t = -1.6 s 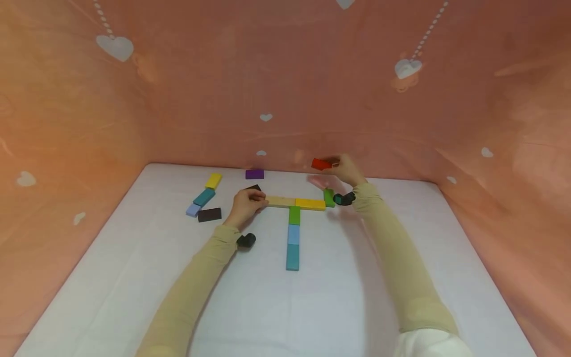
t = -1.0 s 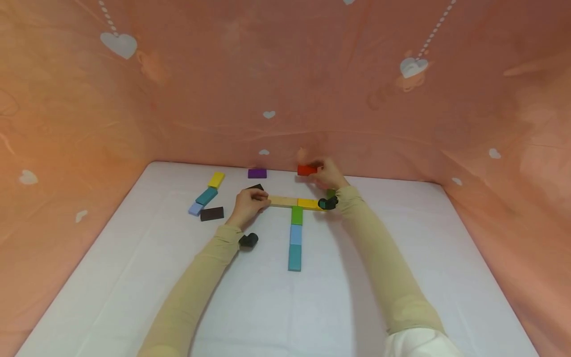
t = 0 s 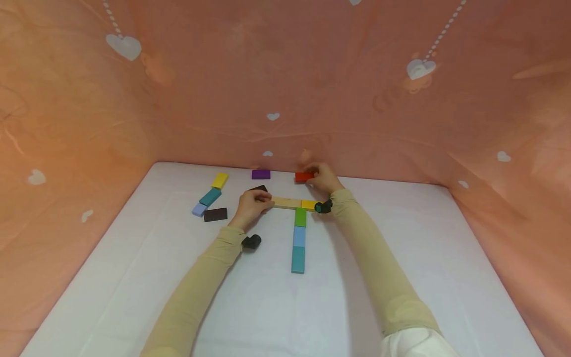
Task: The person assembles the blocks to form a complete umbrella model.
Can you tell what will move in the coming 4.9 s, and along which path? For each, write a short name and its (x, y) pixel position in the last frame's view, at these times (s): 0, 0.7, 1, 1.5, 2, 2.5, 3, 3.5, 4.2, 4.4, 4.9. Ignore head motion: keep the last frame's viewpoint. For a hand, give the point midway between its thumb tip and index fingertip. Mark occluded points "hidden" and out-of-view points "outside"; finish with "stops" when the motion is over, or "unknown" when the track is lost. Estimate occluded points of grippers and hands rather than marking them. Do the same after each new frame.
right hand: (302, 176) (303, 178) (304, 179) (310, 176) (309, 177) (309, 177) (309, 175) (309, 175) (309, 175) (309, 175) (314, 168)

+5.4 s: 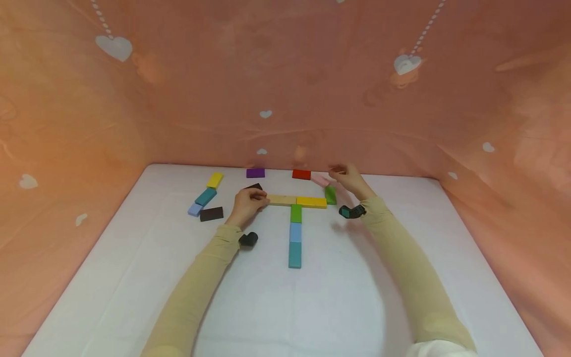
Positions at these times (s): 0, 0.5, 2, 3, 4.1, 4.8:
left hand: (264, 198) (264, 198) (265, 199) (264, 198) (258, 191) (238, 185)
right hand: (325, 169) (333, 190) (328, 183) (331, 195) stops

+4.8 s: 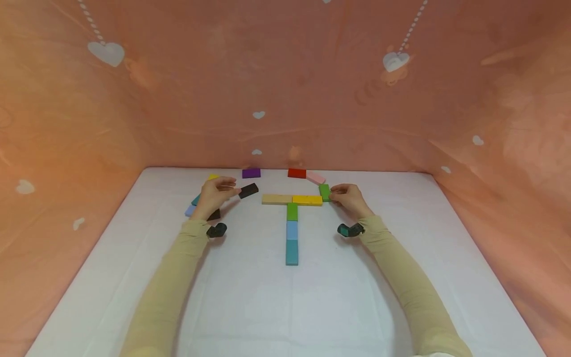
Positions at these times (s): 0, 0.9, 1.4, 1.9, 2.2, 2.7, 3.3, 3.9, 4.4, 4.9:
left hand: (234, 185) (240, 188) (240, 189) (239, 189) (243, 185) (248, 187) stops

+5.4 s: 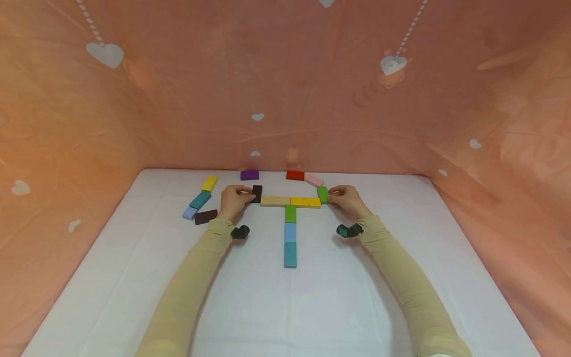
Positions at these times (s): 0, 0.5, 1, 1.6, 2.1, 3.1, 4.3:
left hand: (250, 193) (244, 190) (231, 180) (241, 177) (243, 177) (244, 177) (251, 174)

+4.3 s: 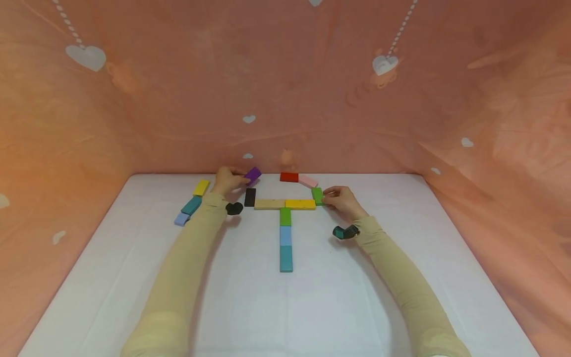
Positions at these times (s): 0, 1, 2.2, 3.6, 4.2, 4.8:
left hand: (244, 177) (250, 180) (249, 181) (244, 191) stops

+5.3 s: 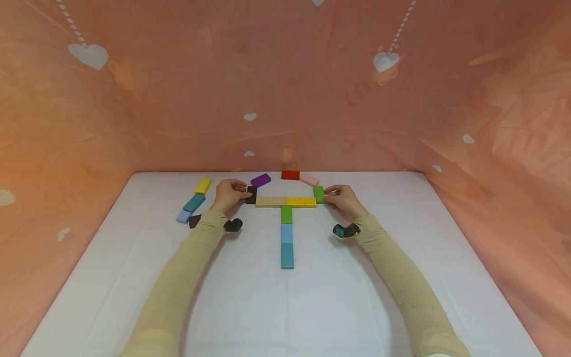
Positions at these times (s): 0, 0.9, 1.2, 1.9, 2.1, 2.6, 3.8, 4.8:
short yellow block: (203, 185) (203, 185) (203, 185) (204, 185) (205, 185) (250, 170) (265, 173) (266, 176)
left hand: (245, 189) (213, 173) (195, 175) (199, 187) (200, 186) (246, 173) (260, 176) (263, 179)

